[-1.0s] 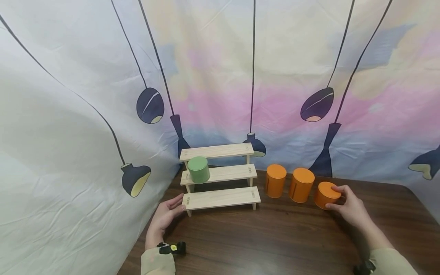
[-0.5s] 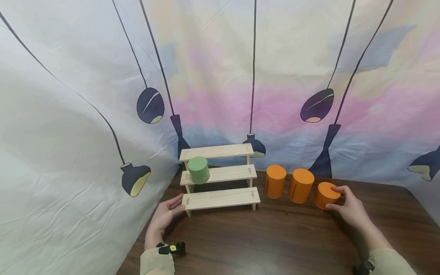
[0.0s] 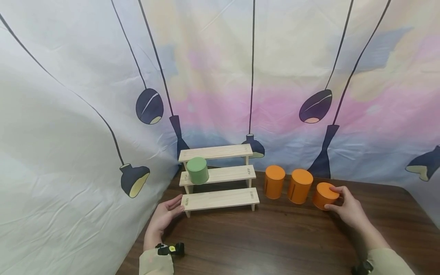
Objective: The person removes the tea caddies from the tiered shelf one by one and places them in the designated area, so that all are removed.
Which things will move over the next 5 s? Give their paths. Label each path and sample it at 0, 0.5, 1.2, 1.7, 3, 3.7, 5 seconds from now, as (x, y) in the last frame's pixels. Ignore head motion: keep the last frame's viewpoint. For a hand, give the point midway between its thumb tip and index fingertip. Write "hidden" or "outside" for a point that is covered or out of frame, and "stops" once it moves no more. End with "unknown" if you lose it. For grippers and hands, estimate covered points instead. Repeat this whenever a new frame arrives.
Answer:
right hand: (323, 198) (327, 194) (334, 177) (304, 173) (203, 169) (190, 170) (194, 170)

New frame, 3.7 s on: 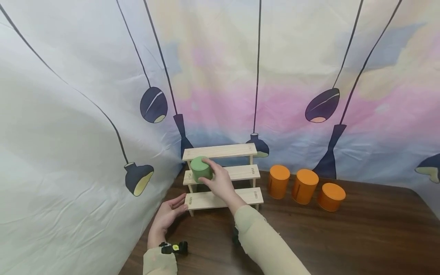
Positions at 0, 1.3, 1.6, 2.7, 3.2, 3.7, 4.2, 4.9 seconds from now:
green cylindrical tea caddy: (201, 170) (204, 170) (206, 171) (234, 196) (277, 206) (318, 209) (353, 210) (366, 209)
right hand: (194, 169) (198, 169) (202, 170) (231, 197) (276, 207) (319, 209) (355, 207) (368, 207)

